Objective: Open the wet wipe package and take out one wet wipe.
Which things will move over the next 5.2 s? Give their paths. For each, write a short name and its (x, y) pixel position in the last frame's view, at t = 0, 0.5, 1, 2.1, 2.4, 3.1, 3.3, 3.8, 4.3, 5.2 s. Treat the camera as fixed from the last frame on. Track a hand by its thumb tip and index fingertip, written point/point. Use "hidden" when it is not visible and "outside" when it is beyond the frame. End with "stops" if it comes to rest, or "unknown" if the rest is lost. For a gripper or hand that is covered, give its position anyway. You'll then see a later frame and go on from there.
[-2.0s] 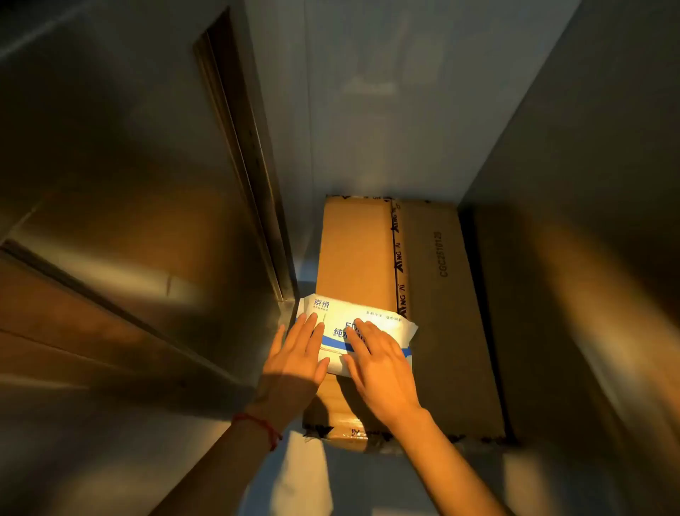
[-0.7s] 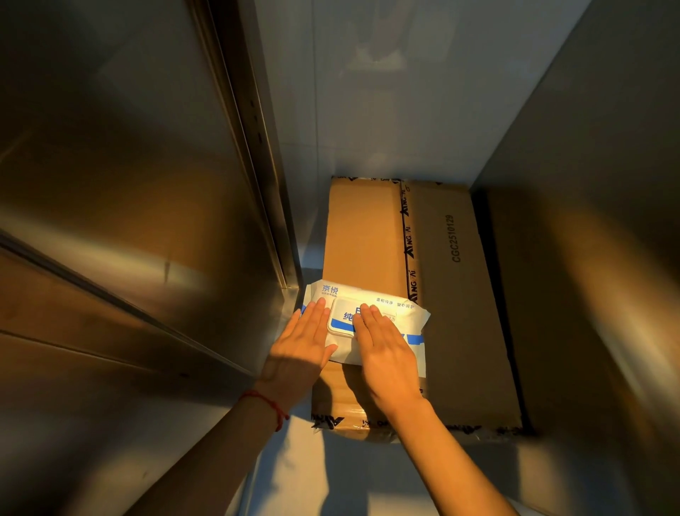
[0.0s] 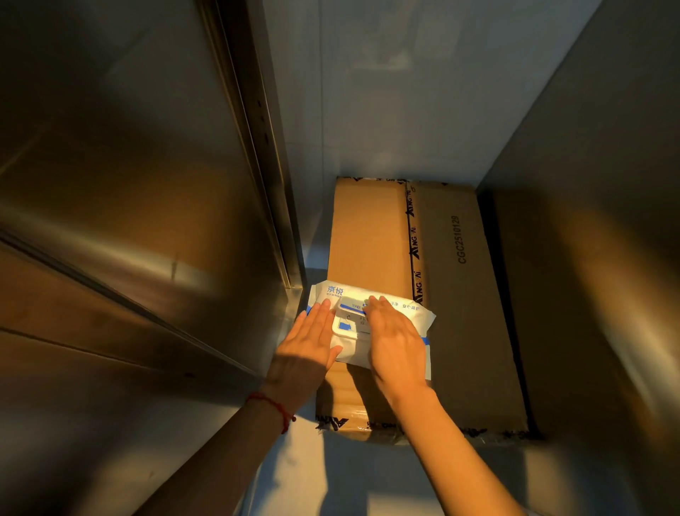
left hand: (330, 359)/(324, 315) (337, 340)/(328, 306) (337, 352)/(341, 308) (365, 293)/(353, 273) (362, 301)/(352, 277) (350, 311)/(345, 288) (346, 320)/(344, 291) (352, 319)/(344, 293) (357, 330)/(343, 292) (358, 334)/(343, 292)
right hand: (358, 363)/(367, 318) (364, 358)/(367, 310) (372, 355)/(370, 311) (369, 298)/(379, 273) (366, 302)/(375, 287) (364, 301)/(372, 288) (358, 303)/(363, 294) (344, 308)/(357, 299) (344, 321)/(358, 301) (348, 374)/(357, 321)

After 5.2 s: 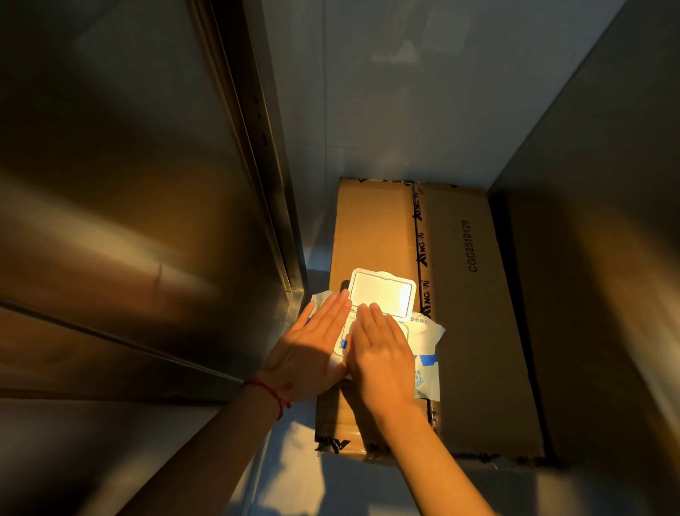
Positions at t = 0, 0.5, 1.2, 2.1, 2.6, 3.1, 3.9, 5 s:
right hand: (351, 391)/(361, 334) (351, 390)/(361, 343) (368, 381)/(381, 333) (404, 378)/(406, 335) unknown

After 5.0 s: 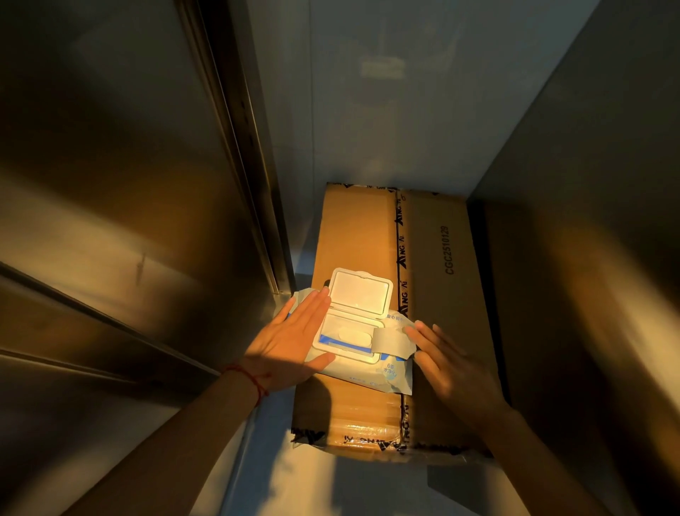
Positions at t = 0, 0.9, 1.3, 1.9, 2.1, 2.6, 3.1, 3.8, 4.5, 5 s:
right hand: (423, 371)/(416, 346) (379, 363)/(378, 335) (339, 358)/(334, 318) (340, 384)/(338, 325) (347, 389)/(346, 330) (350, 388)/(346, 336) (344, 396)/(346, 347) (348, 391)/(348, 344) (347, 401)/(350, 348) (360, 388)/(355, 340)

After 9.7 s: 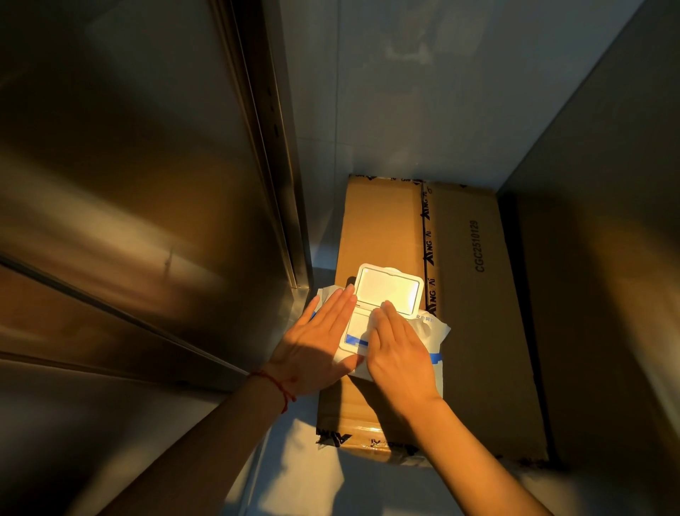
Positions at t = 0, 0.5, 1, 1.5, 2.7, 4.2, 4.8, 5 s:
right hand: (386, 389)/(383, 338) (388, 387)/(387, 337) (374, 381)/(381, 337) (377, 386)/(381, 338) (372, 376)/(377, 333) (378, 378)/(383, 331) (386, 371)/(387, 325) (381, 374)/(384, 324)

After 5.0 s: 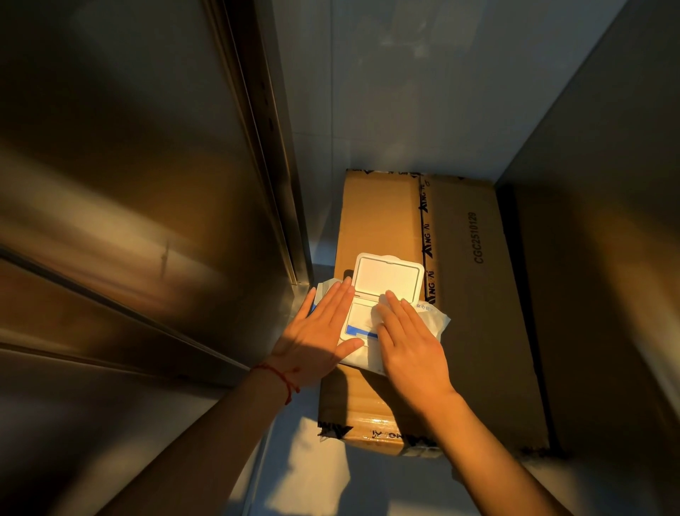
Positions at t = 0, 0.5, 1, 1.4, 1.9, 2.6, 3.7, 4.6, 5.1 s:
white wet wipe: (377, 315) (377, 326) (376, 329) (375, 328) (375, 327) (376, 327) (376, 328) (365, 337) (362, 343)
left hand: (363, 328)/(348, 290) (362, 329)/(348, 292) (363, 331)/(348, 293) (363, 333)/(349, 291) (364, 333)/(349, 291) (367, 335)/(350, 290) (365, 330)/(348, 288) (357, 327)/(340, 299) (358, 339)/(340, 307)
right hand: (381, 366)/(384, 316) (382, 364)/(382, 331) (382, 366)/(385, 337) (369, 363)/(373, 331) (368, 360)/(374, 334) (374, 370)/(382, 336) (378, 367)/(381, 333) (376, 374)/(378, 344) (372, 369)/(376, 344)

